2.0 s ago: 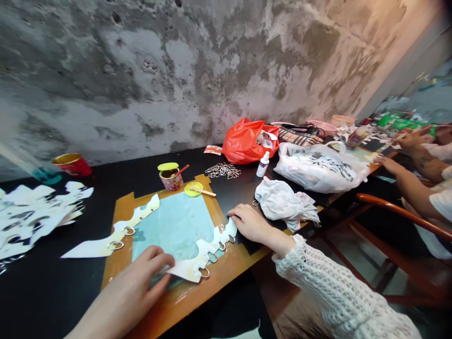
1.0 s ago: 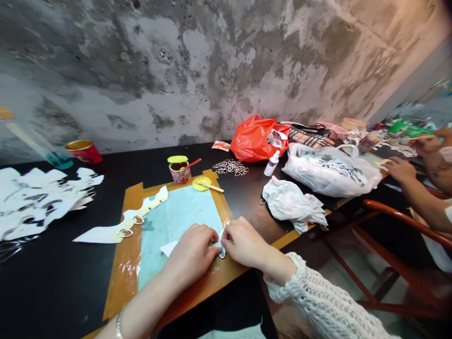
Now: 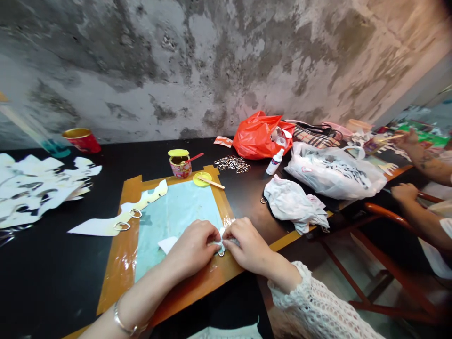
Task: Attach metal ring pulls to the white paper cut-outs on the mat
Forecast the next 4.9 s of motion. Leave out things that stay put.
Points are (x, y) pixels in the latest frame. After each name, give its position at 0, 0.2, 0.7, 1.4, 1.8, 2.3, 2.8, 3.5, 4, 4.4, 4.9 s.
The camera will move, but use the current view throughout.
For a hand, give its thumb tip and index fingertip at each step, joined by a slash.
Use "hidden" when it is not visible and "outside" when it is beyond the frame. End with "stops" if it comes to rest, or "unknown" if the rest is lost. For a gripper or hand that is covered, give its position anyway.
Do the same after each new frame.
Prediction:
white paper cut-out with metal rings: (219, 244) (219, 244) (220, 246) (221, 243) (223, 242) (217, 240) (214, 239) (207, 232) (203, 232) (201, 223) (200, 225)
left hand: (217, 244)/(218, 243) (218, 244)/(219, 243) (216, 239)/(219, 242) (215, 239)/(216, 244) (215, 238)/(218, 242) (210, 232)/(214, 234) (213, 228)/(209, 214) (208, 223)/(200, 232) (207, 221)/(200, 232) (199, 213)/(197, 221) (202, 214)/(203, 217)
right hand: (226, 241)/(226, 242) (224, 242)/(225, 242) (224, 240)/(227, 245) (227, 239)/(230, 239) (228, 233)/(231, 230) (244, 229)/(244, 226) (242, 224)/(242, 225) (226, 210)/(222, 209) (206, 225)/(208, 219) (210, 218)/(212, 219) (205, 222)/(212, 218)

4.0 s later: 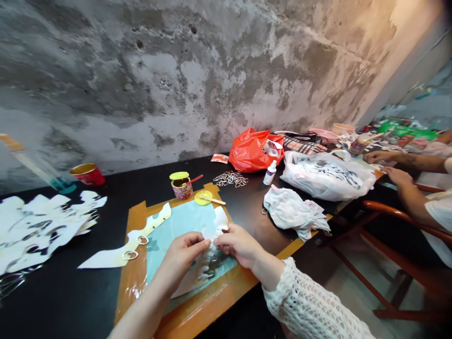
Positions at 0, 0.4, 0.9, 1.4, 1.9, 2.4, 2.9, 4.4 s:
left hand: (213, 239)/(208, 251) (205, 232)/(203, 240) (208, 233)/(208, 235) (209, 234)/(212, 233) (213, 237)/(215, 235) (211, 239)/(211, 240) (212, 238)/(213, 242) (210, 236)/(214, 234)

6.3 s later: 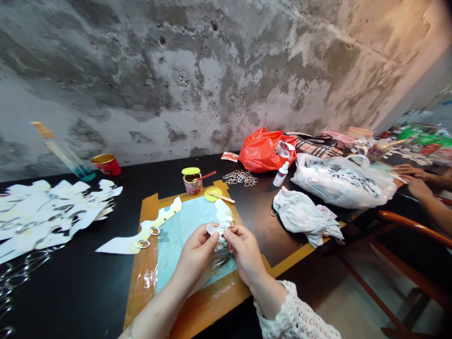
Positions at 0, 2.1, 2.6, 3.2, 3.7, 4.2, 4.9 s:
right hand: (225, 231)/(227, 237) (223, 230)/(223, 230) (221, 233)/(223, 232) (230, 221)/(228, 224) (229, 221)/(231, 225) (234, 231)/(239, 236) (233, 226)/(234, 232)

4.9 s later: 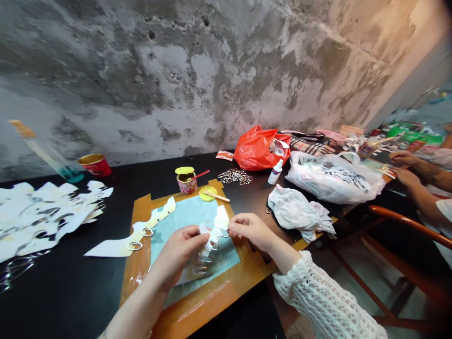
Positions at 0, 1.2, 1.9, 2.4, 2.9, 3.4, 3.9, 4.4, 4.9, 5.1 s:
left hand: (214, 234)/(216, 237) (212, 234)/(212, 235) (216, 234)/(218, 235) (211, 232)/(211, 241) (211, 232)/(209, 240) (211, 231)/(211, 236) (210, 229)/(210, 231) stops
right hand: (227, 225)/(228, 231) (236, 213)/(224, 235) (224, 223)/(230, 232) (235, 212)/(226, 230) (226, 219)/(228, 226) (224, 219)/(227, 227) (222, 223)/(221, 234) (212, 232)/(216, 233) stops

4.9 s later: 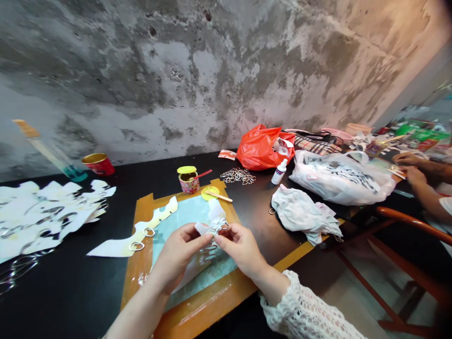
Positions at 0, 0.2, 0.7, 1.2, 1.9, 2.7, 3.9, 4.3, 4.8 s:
white paper cut-out with metal rings: (211, 244) (211, 243) (211, 242) (210, 242) (212, 238) (212, 233) (212, 234) (212, 235) (212, 239)
right hand: (214, 239)/(217, 236) (215, 236)/(216, 234) (214, 233)/(216, 231) (220, 232)/(216, 232) (218, 232)/(215, 232) (222, 232)/(220, 235) (219, 231)/(216, 234) (217, 235)/(216, 238) (220, 237)/(216, 232)

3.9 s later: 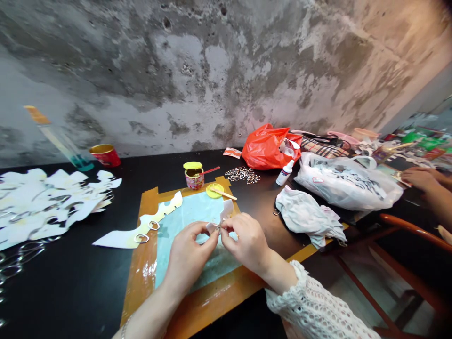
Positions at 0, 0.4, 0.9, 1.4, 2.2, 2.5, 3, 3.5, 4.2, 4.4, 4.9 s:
white paper cut-out with metal rings: (218, 231) (218, 231) (218, 236) (217, 232) (219, 237) (216, 239) (218, 241) (217, 240) (216, 240) (218, 243) (213, 251)
left hand: (217, 231)/(217, 235) (217, 230)/(216, 233) (217, 227)/(216, 231) (218, 228)/(217, 234) (225, 238)/(221, 240) (221, 234)/(216, 238) (222, 233)/(222, 230) (222, 234)/(220, 234) (221, 232)/(218, 238) (221, 232)/(214, 242) (224, 245)/(221, 239)
right hand: (225, 227)/(223, 231) (223, 231)/(222, 235) (226, 233)/(223, 229) (222, 230)/(220, 228) (228, 235)/(230, 236) (226, 223)/(229, 224) (222, 232)/(225, 231) (218, 229)/(225, 234) (221, 230)/(223, 233) (223, 229)/(227, 234) (225, 230)/(226, 238)

